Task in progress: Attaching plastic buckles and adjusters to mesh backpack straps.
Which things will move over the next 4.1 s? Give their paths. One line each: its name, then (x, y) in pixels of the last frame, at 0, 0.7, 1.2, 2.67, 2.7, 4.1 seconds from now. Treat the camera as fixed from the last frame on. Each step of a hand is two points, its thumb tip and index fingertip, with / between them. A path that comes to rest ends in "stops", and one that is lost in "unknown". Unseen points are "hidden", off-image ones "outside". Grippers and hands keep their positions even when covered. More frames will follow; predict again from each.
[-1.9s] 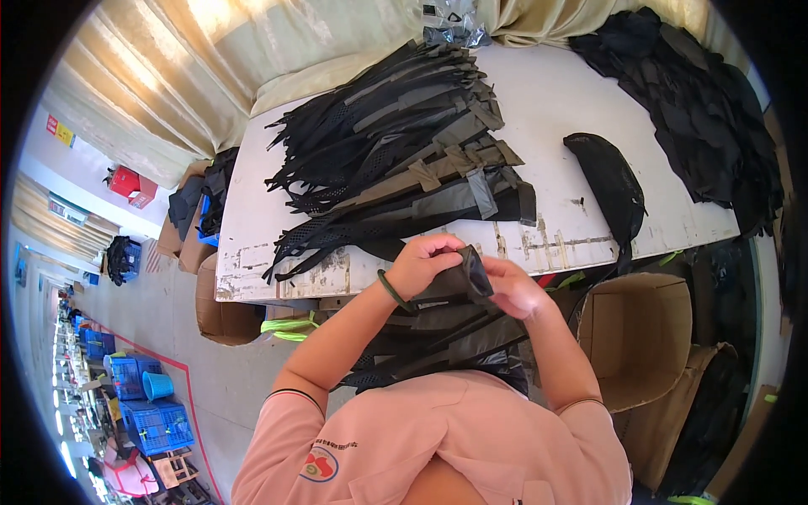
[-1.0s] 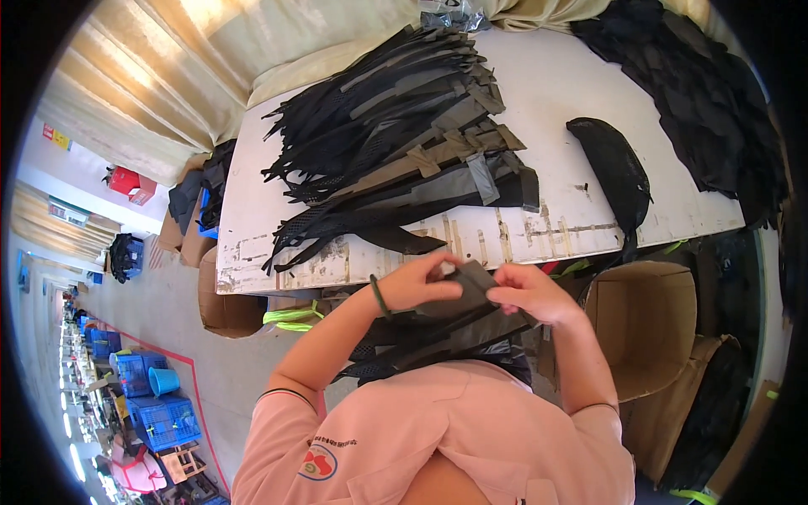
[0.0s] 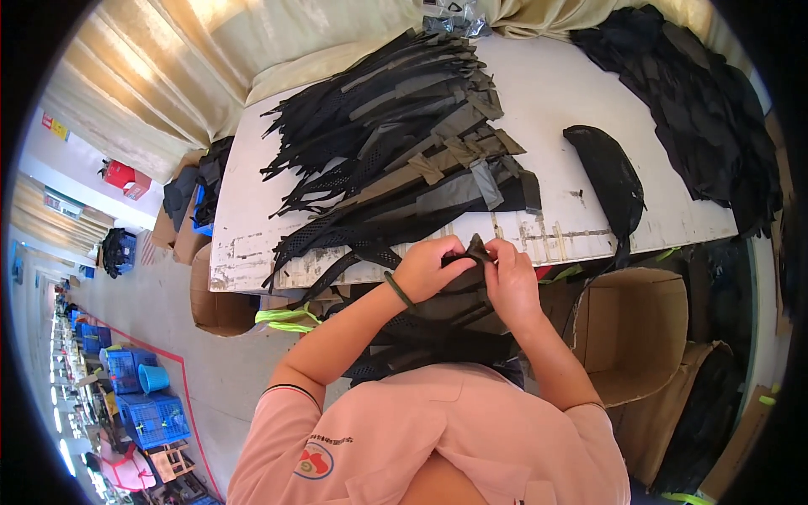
black and olive mesh strap: (383, 258) (389, 264) (421, 289) (442, 346) stops
black and olive mesh strap: (425, 199) (425, 199) (425, 199) (426, 201) (427, 201) (405, 239)
left hand: (471, 267)/(459, 260) (465, 293)/(456, 287) (438, 264)/(453, 261) (397, 327)/(392, 311) (409, 314)/(405, 298) (461, 279)/(453, 271)
right hand: (484, 266)/(491, 249) (475, 264)/(477, 276) (473, 292)/(468, 289) (501, 205)/(514, 198) (493, 186)/(507, 180) (468, 249)/(470, 259)

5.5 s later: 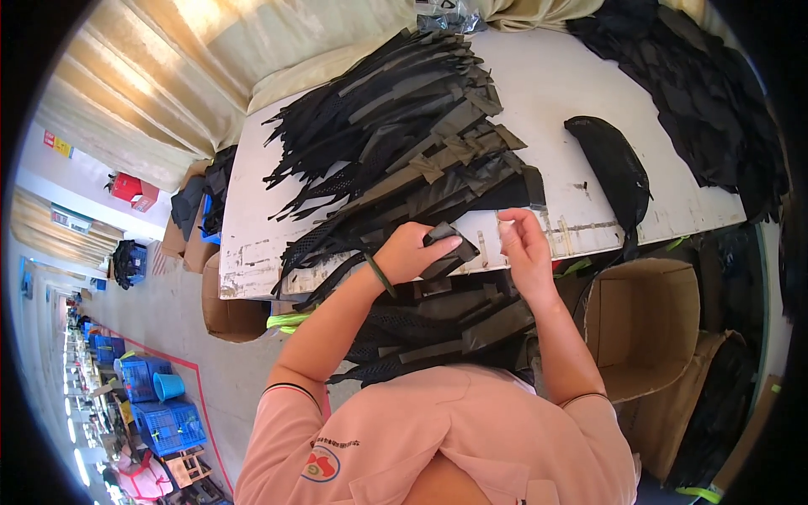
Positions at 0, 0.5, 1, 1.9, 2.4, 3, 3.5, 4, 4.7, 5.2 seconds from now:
black and olive mesh strap: (410, 256) (473, 243) (445, 334) (445, 334) (445, 334) (445, 334) (445, 334) hidden hidden hidden
black and olive mesh strap: hidden (410, 208) (408, 206) (388, 252) (385, 260) (408, 285) (402, 289) (436, 331) (438, 357) (438, 357)
left hand: (458, 245)/(446, 252) (375, 269)/(366, 257) (411, 303)/(406, 288) (472, 247)/(458, 240) (462, 271)/(452, 264) (444, 251)/(453, 247) (455, 255)/(449, 253) (394, 360)/(382, 362) (390, 192)/(385, 188) (399, 198)/(393, 189)
right hand: (499, 230)/(503, 216) (592, 237)/(597, 239) (494, 203)/(504, 200) (483, 248)/(485, 227) (479, 236)/(487, 244) (464, 289)/(455, 280) (494, 239)/(493, 235) (526, 310)/(531, 310) (485, 279)/(491, 271) (450, 271)/(455, 252)

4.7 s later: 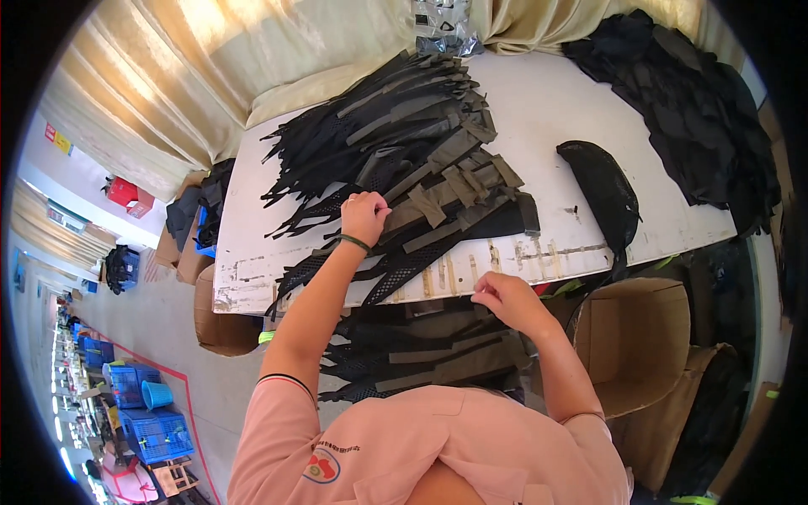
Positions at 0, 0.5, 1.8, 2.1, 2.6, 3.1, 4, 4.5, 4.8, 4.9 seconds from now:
black and olive mesh strap: (385, 222) (391, 225) (417, 299) (404, 310) (403, 320) (426, 359) hidden hidden hidden hidden
black and olive mesh strap: hidden hidden hidden hidden hidden (394, 218) (381, 247) (386, 288) stops
left hand: (387, 212)/(382, 209) (396, 219)/(390, 210) (446, 283)/(449, 276) (436, 272)/(449, 269) (447, 283)/(441, 286) (441, 369)/(441, 347) (428, 283)/(427, 255) (464, 275)/(455, 269) (456, 291)/(448, 283) (459, 304)/(452, 297)
right hand: (478, 301)/(484, 293) (444, 293)/(449, 274) (469, 282)/(457, 276) (464, 294)/(458, 286) (459, 297)/(462, 291) (513, 280)/(520, 277) (470, 254)/(483, 251) (475, 278)/(480, 255) (470, 275)/(475, 273) (476, 265)/(485, 270)

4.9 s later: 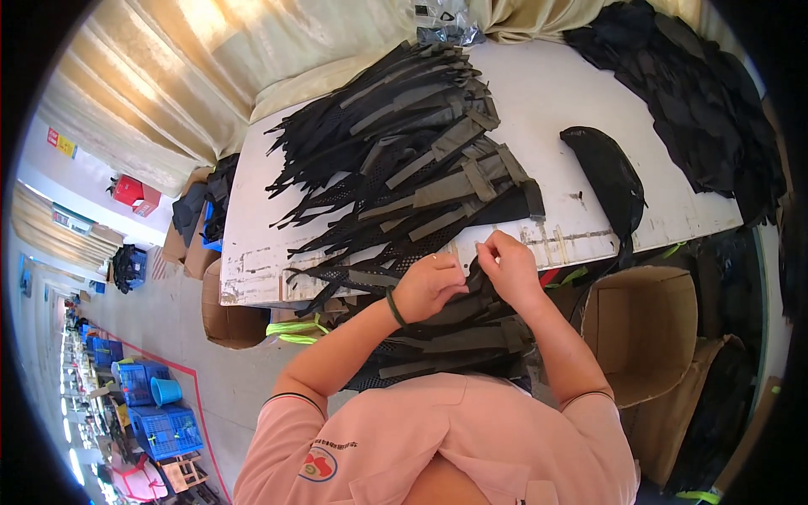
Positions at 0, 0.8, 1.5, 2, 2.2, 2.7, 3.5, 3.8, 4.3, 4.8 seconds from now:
black and olive mesh strap: (386, 280) (411, 305) (417, 315) (428, 334) hidden hidden hidden hidden hidden hidden
black and olive mesh strap: hidden hidden (410, 202) (409, 202) (395, 216) (387, 271) (377, 283) (411, 293) (409, 304) (420, 334)
left hand: (463, 289)/(456, 282) (442, 260)/(453, 258) (458, 274)/(453, 278) (453, 354)/(458, 319) (436, 296)/(435, 271) (473, 252)/(460, 244) (464, 283)/(457, 274) (450, 263)/(457, 255) (461, 282)/(459, 261) (484, 341)/(478, 325)
right hand: (480, 250)/(490, 255) (466, 292)/(457, 284) (474, 290)/(478, 276) (490, 189)/(504, 190) (473, 216)/(484, 213) (478, 262)/(485, 236) (473, 255)/(474, 267) (470, 288)/(453, 274) (491, 257)/(490, 253) (515, 180)/(526, 174)

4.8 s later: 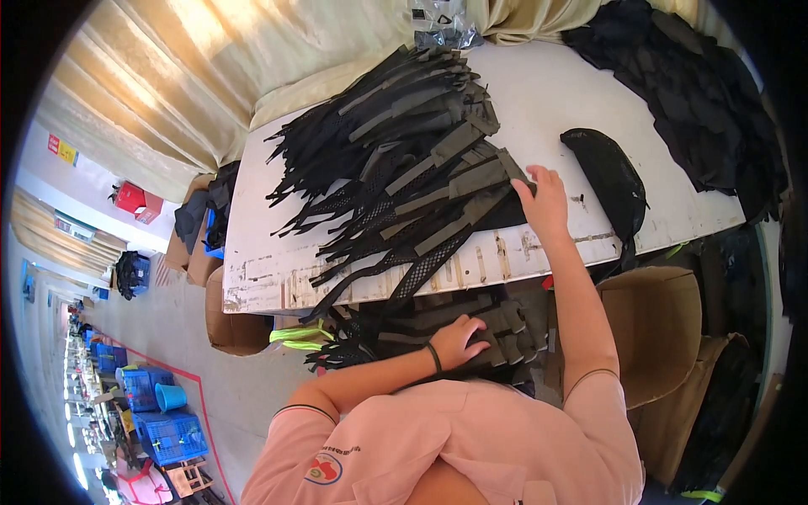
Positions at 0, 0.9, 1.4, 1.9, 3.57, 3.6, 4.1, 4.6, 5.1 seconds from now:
black and olive mesh strap: (432, 197) (391, 272) (388, 282) (411, 298) (437, 337) stops
black and olive mesh strap: hidden hidden hidden (421, 215) (416, 215) (416, 214) (384, 240) (385, 273) (383, 277)
left hand: (487, 347)/(481, 331) (477, 256)/(467, 250) (470, 288)/(458, 280) (456, 273)/(462, 266) (439, 294)/(441, 281) (433, 281)/(435, 271) (435, 240)/(432, 214) (466, 259)/(452, 252) (464, 285)/(450, 281)
right hand: (515, 184)/(525, 178) (487, 257)/(486, 236) (485, 255)/(492, 261) (475, 280)/(471, 281) (478, 186)/(493, 177) (476, 188)/(491, 179) (466, 254)/(479, 250) (477, 257)/(479, 239) (473, 258)/(476, 268)

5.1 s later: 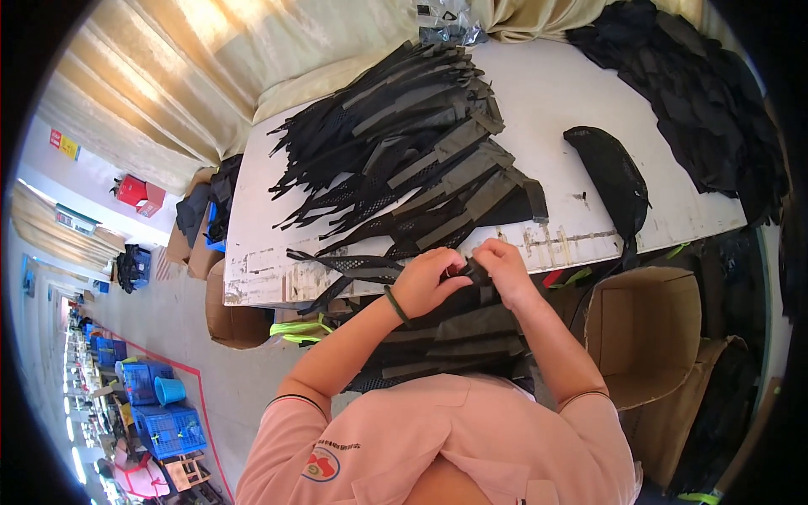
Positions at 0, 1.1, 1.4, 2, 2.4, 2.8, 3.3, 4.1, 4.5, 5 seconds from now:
black and olive mesh strap: (385, 270) (415, 298) (422, 331) (434, 332) (434, 332) (434, 332) hidden hidden hidden hidden
black and olive mesh strap: hidden (428, 194) (428, 194) (398, 225) (395, 261) (390, 267) (403, 273) (420, 311) (421, 336) (429, 340)
black and olive mesh strap: hidden hidden hidden hidden (444, 226) (444, 226) (444, 226) (444, 226) (440, 233) (433, 257)
left hand: (466, 279)/(451, 275) (452, 261)/(451, 267) (468, 339)/(467, 310) (447, 245)/(440, 201) (479, 255)/(471, 245) (472, 281)/(458, 272) (459, 270)/(466, 261) (465, 281)/(460, 280) (472, 332)/(474, 313) (466, 248)/(457, 216)
right hand: (475, 253)/(477, 263) (474, 281)/(475, 263) (505, 240)/(509, 227) (491, 253)/(498, 248) (479, 263)/(491, 236) (485, 244)/(493, 245) (482, 268)/(476, 266) (482, 289)/(480, 274) (494, 179)/(505, 168) (507, 215)/(508, 207)

